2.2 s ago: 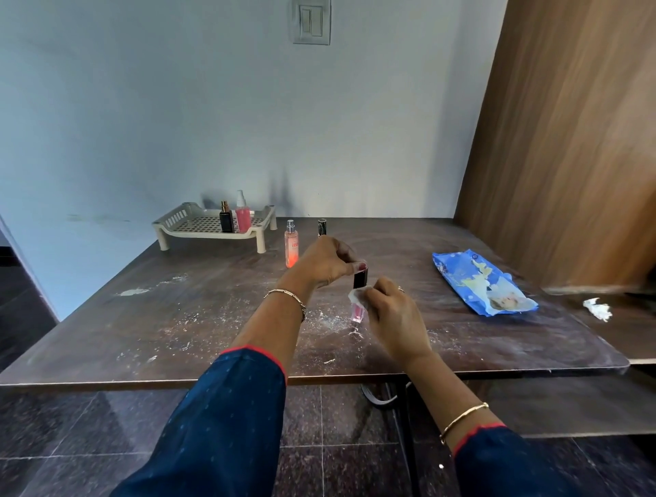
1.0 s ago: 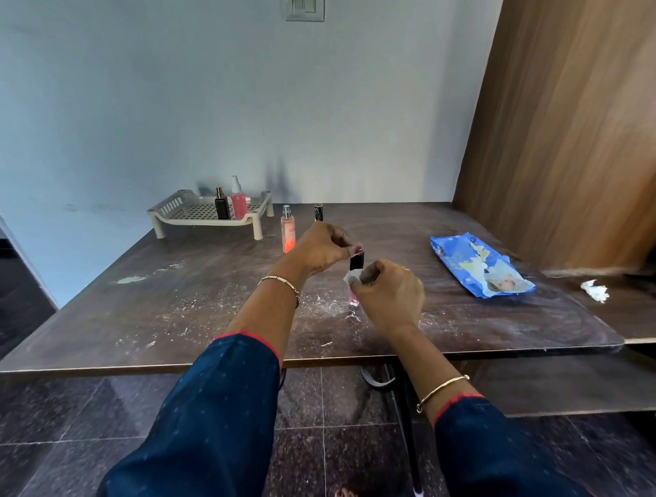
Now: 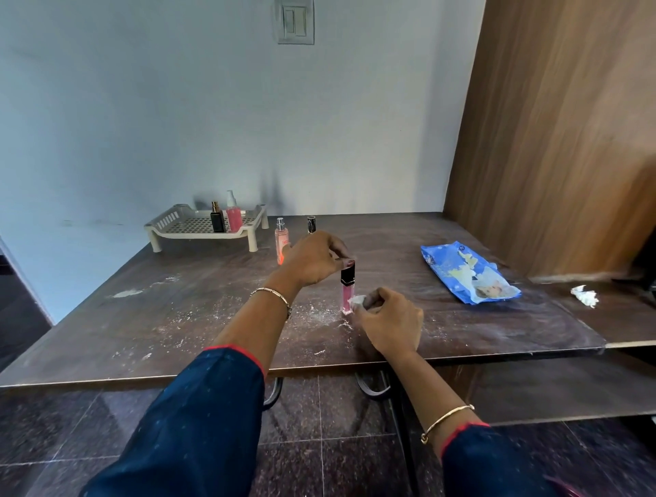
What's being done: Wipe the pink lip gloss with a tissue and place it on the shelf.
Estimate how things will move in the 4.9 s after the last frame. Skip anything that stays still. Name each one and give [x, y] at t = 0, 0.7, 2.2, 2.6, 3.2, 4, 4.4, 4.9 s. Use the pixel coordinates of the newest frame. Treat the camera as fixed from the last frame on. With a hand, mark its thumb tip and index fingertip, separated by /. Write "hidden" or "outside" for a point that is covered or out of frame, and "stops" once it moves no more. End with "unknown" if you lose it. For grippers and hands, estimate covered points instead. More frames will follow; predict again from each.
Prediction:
small white tissue: [358, 301] [349, 275] [347, 283] [347, 294] [350, 258] [353, 279] [348, 303] [354, 308]
left hand: [355, 263]/[353, 264] [343, 259]/[349, 256] [344, 261]/[347, 258] [342, 261]/[348, 259] [343, 265]/[349, 266] [337, 266]/[346, 263] [357, 265]/[346, 265] [348, 267]/[344, 265]
right hand: [355, 301]/[365, 306] [348, 279]/[354, 280] [349, 279]/[354, 283] [350, 288]/[356, 295] [355, 258]/[354, 258] [351, 282]/[350, 282] [351, 298]/[355, 301] [359, 301]/[364, 303]

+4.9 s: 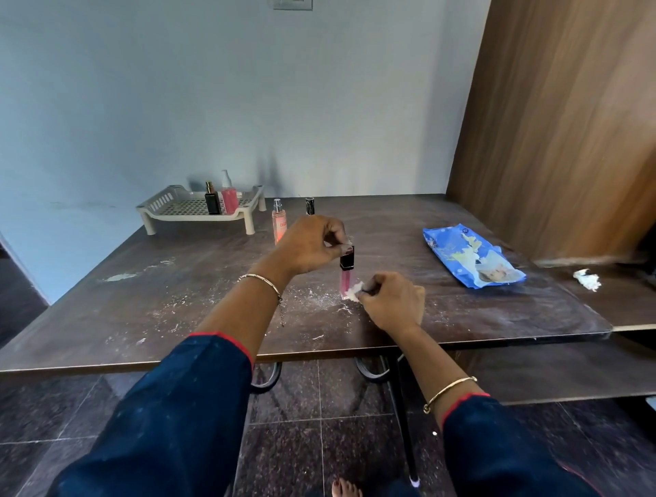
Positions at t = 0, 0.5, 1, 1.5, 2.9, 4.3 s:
pink lip gloss with black cap: [346, 273] [344, 275] [344, 275] [344, 275] [345, 273] [327, 261]
small white tissue: [354, 292] [354, 260] [344, 264] [346, 269] [345, 295] [342, 276]
left hand: [348, 250]/[344, 249] [344, 250]/[345, 248] [337, 252]/[342, 251] [337, 251]/[342, 252] [338, 251]/[342, 249] [335, 271]/[327, 270]
right hand: [360, 286]/[364, 287] [349, 266]/[356, 268] [341, 264]/[352, 261] [345, 263]/[354, 265] [346, 285]/[353, 288] [335, 284]/[340, 273]

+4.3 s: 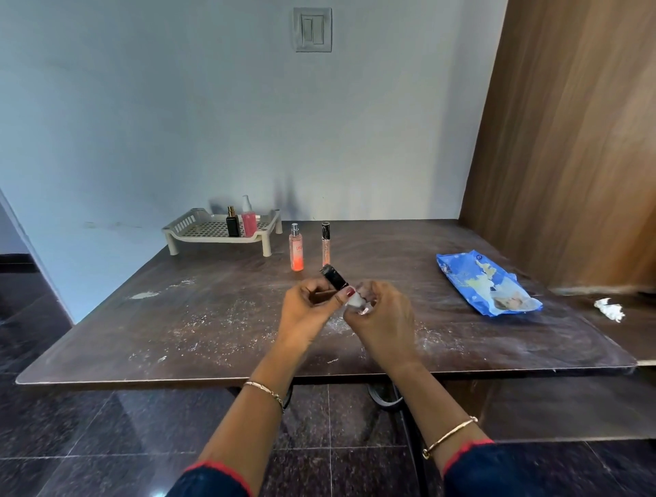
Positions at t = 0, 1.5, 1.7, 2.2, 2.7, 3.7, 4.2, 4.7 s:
pink lip gloss with black cap: [342, 286] [333, 303] [336, 309] [327, 297] [329, 290] [335, 295] [332, 302] [337, 298]
small white tissue: [357, 300] [358, 287] [352, 272] [353, 266] [354, 295] [336, 305] [339, 297] [362, 277]
left hand: [350, 295]/[343, 295] [335, 296]/[326, 305] [340, 300]/[337, 302] [331, 299]/[327, 285] [338, 302]/[327, 296] [340, 311]/[316, 257] [331, 327]/[322, 273] [348, 306]/[318, 263]
right hand: [350, 308]/[354, 298] [380, 295]/[362, 282] [375, 286]/[356, 261] [370, 277]/[365, 266] [364, 296]/[356, 291] [346, 316]/[335, 299] [347, 311]/[340, 297] [366, 282]/[364, 275]

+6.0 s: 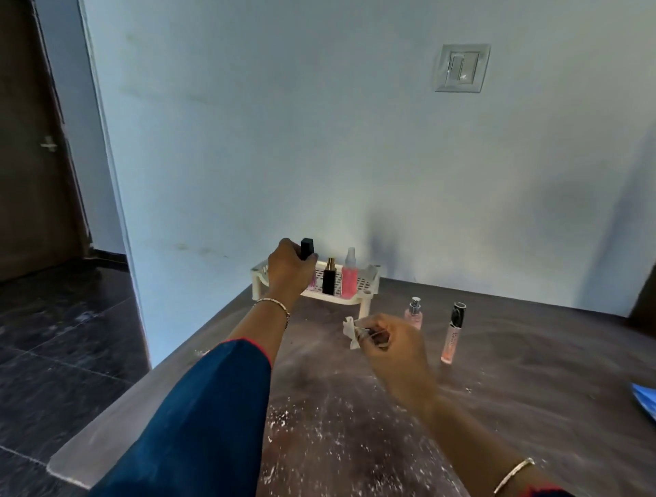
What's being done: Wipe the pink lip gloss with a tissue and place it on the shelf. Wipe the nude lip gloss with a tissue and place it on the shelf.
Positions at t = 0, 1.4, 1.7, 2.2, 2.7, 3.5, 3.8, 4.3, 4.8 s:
pink lip gloss with black cap: [309, 262] [323, 285] [323, 285] [323, 285] hidden hidden [309, 254] [314, 266] [314, 268]
small white tissue: [354, 331] [440, 357] [489, 364] [506, 371] [389, 340] [348, 329] [348, 332] [352, 337] [363, 347]
left hand: [313, 254]/[300, 251] [429, 278]/[426, 278] [469, 297]/[461, 290] [466, 288]/[456, 282] [307, 273]/[313, 274] [314, 277]/[308, 273] [306, 272]/[299, 260] [321, 291]/[309, 281] [316, 289]/[305, 273]
right hand: [357, 329]/[354, 324] [444, 355]/[443, 354] [493, 364]/[492, 361] [511, 370]/[513, 364] [392, 338]/[391, 333] [352, 326]/[350, 322] [353, 330]/[351, 323] [357, 336]/[354, 328] [367, 346]/[365, 339]

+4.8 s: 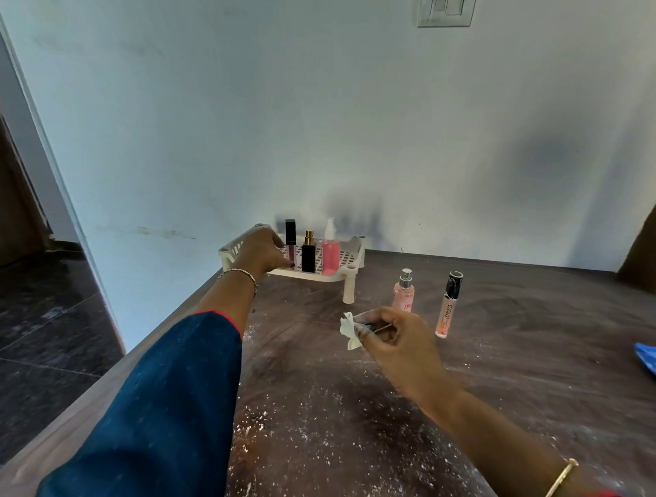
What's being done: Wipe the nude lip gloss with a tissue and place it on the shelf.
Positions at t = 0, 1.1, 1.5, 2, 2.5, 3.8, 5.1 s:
nude lip gloss with black cap: [449, 304] [450, 308] [479, 312] outside [645, 486] [610, 443] [642, 489]
small white tissue: [351, 330] [498, 349] [527, 352] outside outside outside outside
left hand: [295, 267]/[281, 249] [471, 269]/[462, 270] [500, 275]/[500, 272] outside outside [644, 424]/[621, 400] outside
right hand: [355, 329]/[352, 321] [504, 347]/[502, 343] [538, 353]/[534, 345] outside outside outside outside

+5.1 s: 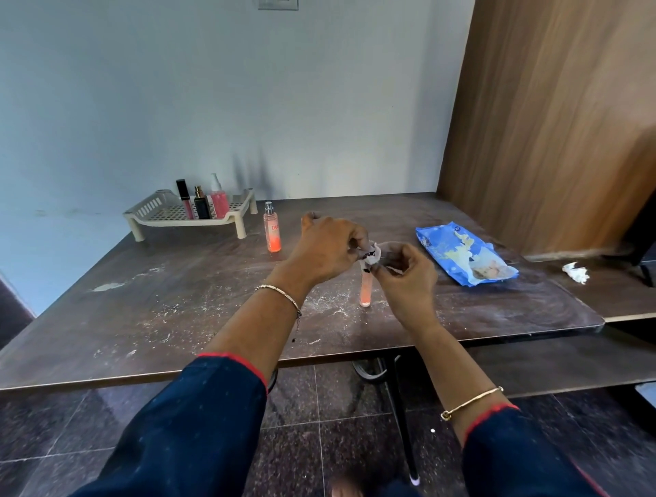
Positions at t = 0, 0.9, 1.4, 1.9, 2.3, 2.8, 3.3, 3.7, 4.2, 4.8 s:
nude lip gloss with black cap: [366, 280] [366, 281] [363, 282] [364, 281] [349, 277] [305, 262] [297, 253] [299, 252] [297, 258] [301, 265]
small white tissue: [372, 254] [368, 288] [369, 258] [364, 279] [354, 259] [304, 274] [316, 288] [331, 277] [337, 233] [305, 236]
left hand: [363, 245]/[368, 247] [379, 250]/[369, 250] [360, 258]/[360, 255] [374, 259]/[365, 259] [347, 249]/[344, 250] [295, 245]/[286, 244] [291, 246]/[284, 224] [308, 267]/[304, 257] [295, 262]/[309, 251] [305, 254]/[317, 264]
right hand: [368, 265]/[377, 251] [358, 293]/[368, 286] [357, 270]/[373, 255] [357, 291]/[371, 281] [352, 267]/[345, 251] [300, 269]/[292, 263] [306, 295]/[305, 271] [321, 284]/[326, 272] [339, 236]/[348, 224] [319, 240]/[306, 236]

